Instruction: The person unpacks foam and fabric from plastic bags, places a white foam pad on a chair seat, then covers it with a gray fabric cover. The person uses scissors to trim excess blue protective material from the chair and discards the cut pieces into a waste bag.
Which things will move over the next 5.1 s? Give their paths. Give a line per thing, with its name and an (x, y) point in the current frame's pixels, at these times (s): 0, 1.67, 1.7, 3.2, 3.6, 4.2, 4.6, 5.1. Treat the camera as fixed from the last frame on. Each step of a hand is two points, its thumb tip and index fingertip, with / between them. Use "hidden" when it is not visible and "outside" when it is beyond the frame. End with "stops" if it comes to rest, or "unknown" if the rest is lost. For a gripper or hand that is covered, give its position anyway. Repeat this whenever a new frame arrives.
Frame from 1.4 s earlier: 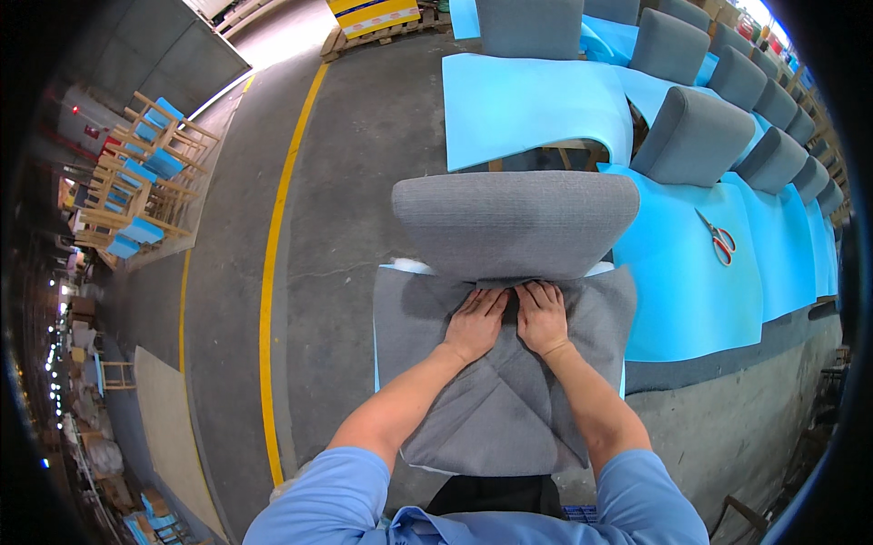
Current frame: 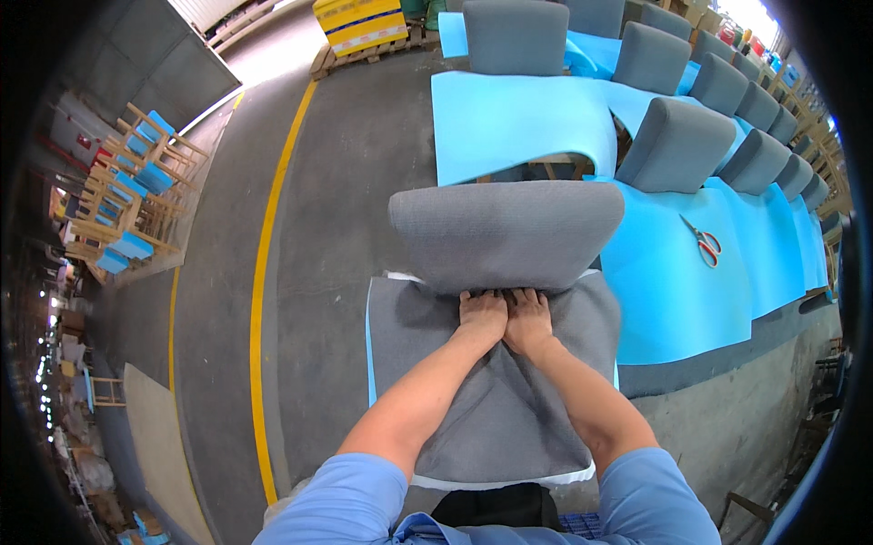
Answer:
left hand: (499, 308)/(496, 294) (495, 322)/(495, 290) (494, 323)/(494, 291) (491, 332)/(489, 293) (483, 333)/(478, 291) (482, 323)/(488, 285) (385, 289)/(375, 292) (384, 282)/(378, 288)
right hand: (505, 316)/(507, 292) (508, 331)/(506, 297) (505, 332)/(503, 299) (513, 334)/(519, 295) (513, 334)/(519, 292) (522, 317)/(524, 285) (618, 291)/(622, 304) (605, 268)/(606, 278)

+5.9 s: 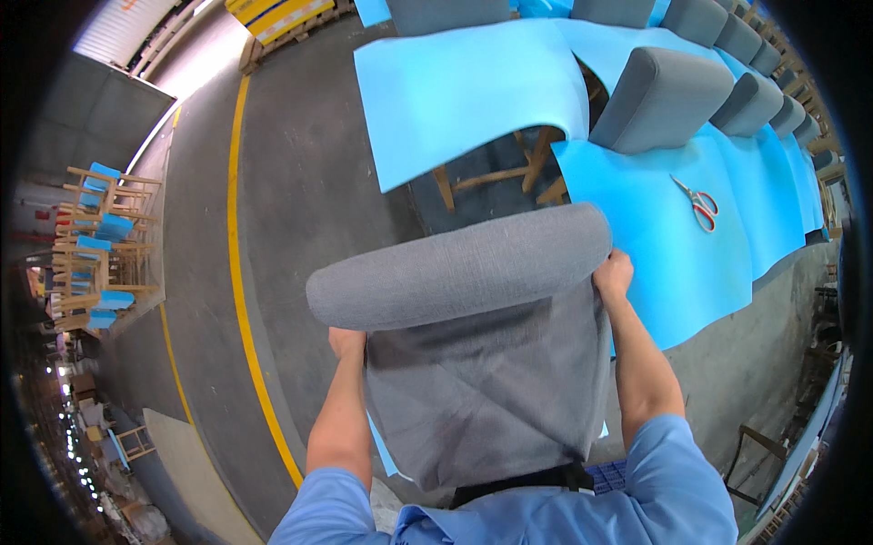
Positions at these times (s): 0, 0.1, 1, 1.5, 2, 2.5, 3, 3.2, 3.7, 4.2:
gray fabric seat cover: (488, 388) (490, 386) (495, 383) (490, 384) (490, 380) (497, 373) (484, 376) (491, 378) (482, 382) (479, 391)
left hand: (356, 307)/(343, 314) (363, 306)/(344, 309) (545, 356)/(550, 321) (550, 377)/(567, 352) (547, 373)/(563, 350) (456, 343)/(453, 330) (356, 307)/(342, 312) (355, 306)/(339, 310) (367, 390)/(375, 393) (389, 452)/(397, 450)
right hand: (596, 248)/(602, 256) (591, 254)/(597, 264) (551, 278)/(554, 274) (547, 278)/(554, 271) (554, 293)/(553, 288) (610, 253)/(616, 255) (602, 249)/(606, 258) (607, 257)/(612, 267) (611, 358)/(606, 365) (603, 408)/(602, 410)

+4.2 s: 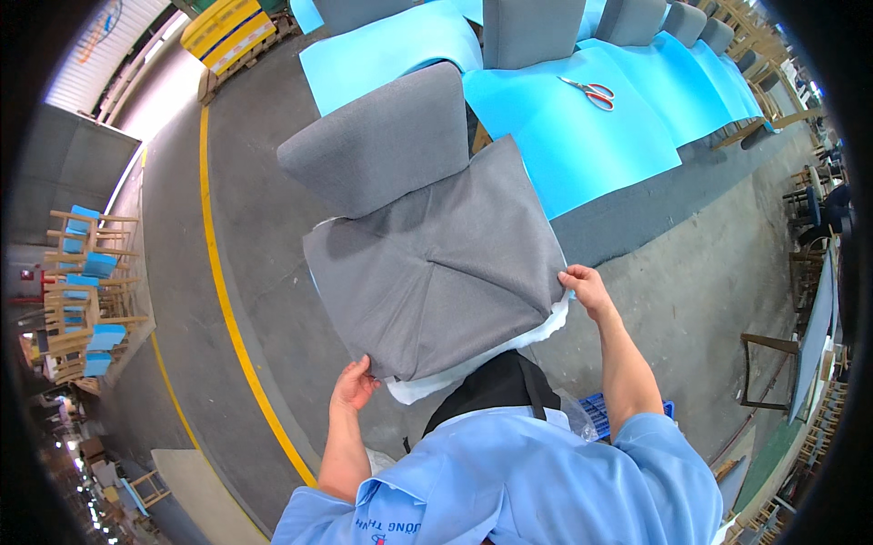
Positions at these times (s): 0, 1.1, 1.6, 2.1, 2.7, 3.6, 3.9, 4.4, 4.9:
left hand: (365, 352)/(373, 352) (358, 348)/(374, 328) (355, 348)/(374, 331) (368, 352)/(381, 350) (378, 351)/(386, 352) (369, 318)/(378, 319) (333, 273)/(342, 276) (324, 243)/(337, 249) (329, 234)/(314, 240)
right hand: (559, 272)/(560, 277) (547, 310)/(500, 322) (580, 271)/(558, 262) (554, 282)/(538, 282) (550, 286)/(545, 292) (552, 246)/(544, 252) (553, 221)/(547, 229) (555, 210)/(549, 223) (508, 156)/(518, 154)

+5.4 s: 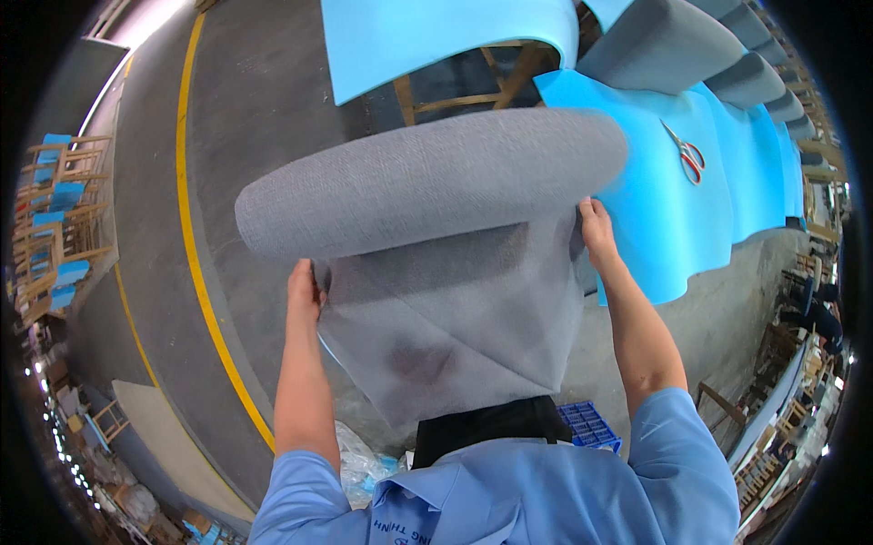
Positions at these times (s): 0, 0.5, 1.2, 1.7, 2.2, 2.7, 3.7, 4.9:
gray fabric seat cover: (450, 320) (459, 313) (451, 312) (443, 311) (447, 301) (444, 304) (454, 319) (497, 503)
wooden chair with gray backrest: (434, 196) (434, 196) (434, 196) (434, 196) (434, 196) (434, 196) (435, 182) (525, 478)
left hand: (309, 251)/(317, 257) (330, 253)/(332, 268) (344, 330)/(361, 330) (337, 339)/(352, 334) (353, 343)/(370, 339) (343, 350)/(361, 336) (379, 299)/(356, 299) (412, 437)/(420, 409)
right hand: (582, 192)/(580, 202) (575, 232)/(570, 244) (585, 283)/(574, 291) (581, 285)/(566, 293) (584, 303)/(566, 300) (583, 306)/(562, 309) (520, 274)/(563, 256) (536, 503)/(556, 470)

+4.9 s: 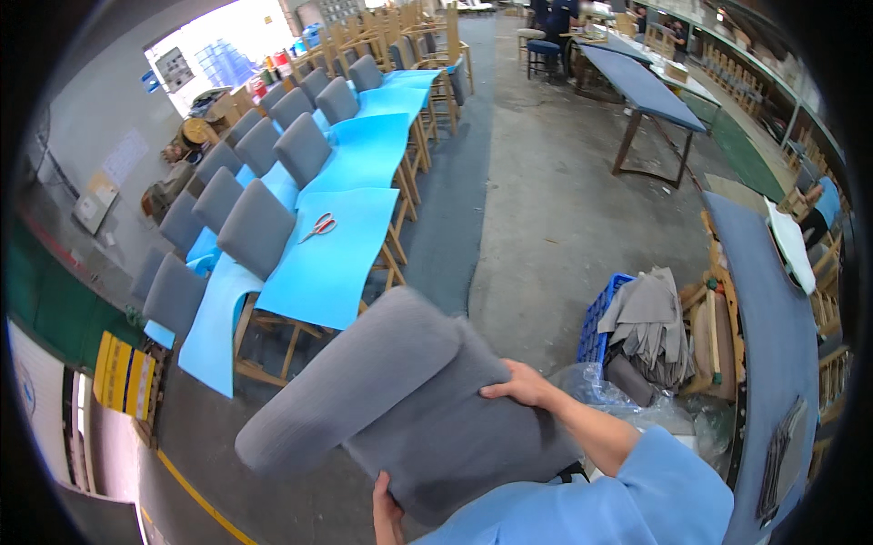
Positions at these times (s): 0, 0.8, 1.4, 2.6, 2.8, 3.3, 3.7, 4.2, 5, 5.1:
gray fabric seat cover: (457, 429) (600, 213) (595, 134) (590, 159) (593, 176) (559, 156) stops
wooden chair with gray backrest: (357, 388) (630, 154) (610, 96) (594, 100) (605, 100) hidden hidden hidden hidden hidden
wooden chair with gray backrest: (256, 229) (256, 229) (256, 229) (256, 229) (256, 229) (256, 229) (256, 229) (267, 230) (263, 244) (267, 248)
blue protective foam sheet: (327, 256) (327, 256) (327, 256) (327, 256) (327, 256) (327, 256) (327, 256) (340, 258) (343, 280) (348, 285)
red-handled scissors: (319, 228) (319, 228) (319, 228) (319, 228) (319, 228) (319, 228) (319, 228) (331, 232) (334, 257) (340, 264)
left hand: (384, 469)/(393, 460) (544, 223)/(532, 226) (553, 146)/(547, 159) (564, 162)/(544, 167) (550, 165)/(533, 166) (437, 321)/(440, 333) (408, 291)/(415, 293) (362, 301)/(359, 293) (354, 321)/(356, 312) (359, 329)/(361, 319)
right hand: (483, 392)/(488, 367) (647, 243)/(640, 243) (634, 177)/(636, 184) (625, 176)/(624, 196) (635, 168)/(644, 159) (511, 183)/(507, 181) (414, 209)/(411, 211) (347, 230)/(337, 227) (350, 250)/(335, 248) (357, 256)/(341, 255)

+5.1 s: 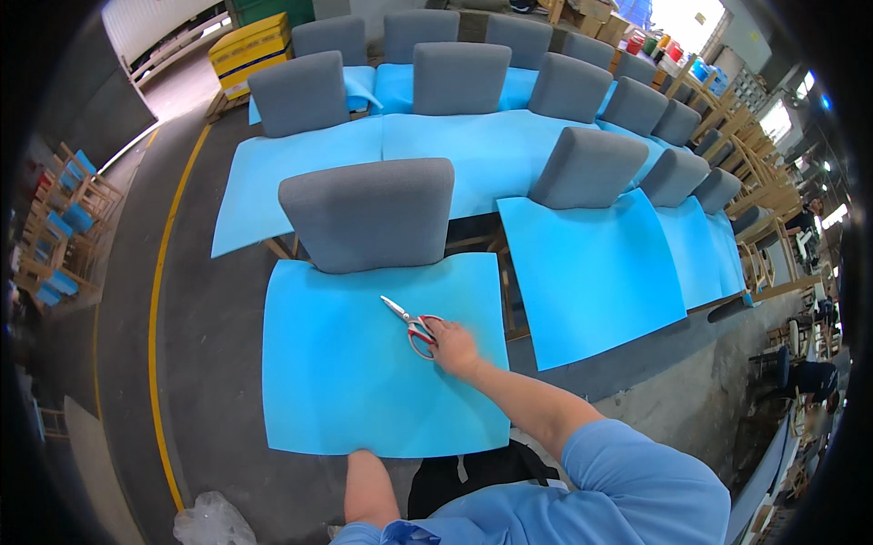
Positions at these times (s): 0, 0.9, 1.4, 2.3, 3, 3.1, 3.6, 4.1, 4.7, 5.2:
wooden chair with gray backrest: (370, 218) (353, 239) (364, 276) stops
blue protective foam sheet: (385, 357) (375, 392) (363, 396) (352, 397) (351, 381) (353, 379) (357, 384) (357, 394) (363, 397) (369, 408)
red-handled scissors: (413, 327) (393, 304) (396, 300) (396, 300) (396, 300) (394, 302) (391, 278) (450, 381) (442, 391) (440, 386)
left hand: (338, 389)/(358, 376) (436, 450)/(428, 438) (458, 437)/(442, 436) (462, 411)/(439, 420) (461, 408)/(440, 409) (461, 405)/(440, 406) (458, 403)/(442, 404) (456, 401)/(441, 402) (455, 401)/(443, 402) (457, 410)/(447, 412)
right hand: (433, 347)/(427, 320) (408, 310)/(391, 297) (471, 396)/(431, 428) (462, 401)/(439, 420) (431, 400)/(412, 405) (388, 318)/(379, 314) (416, 287)/(381, 281) (467, 378)/(443, 396) (443, 393)/(432, 397) (448, 386)/(433, 394)

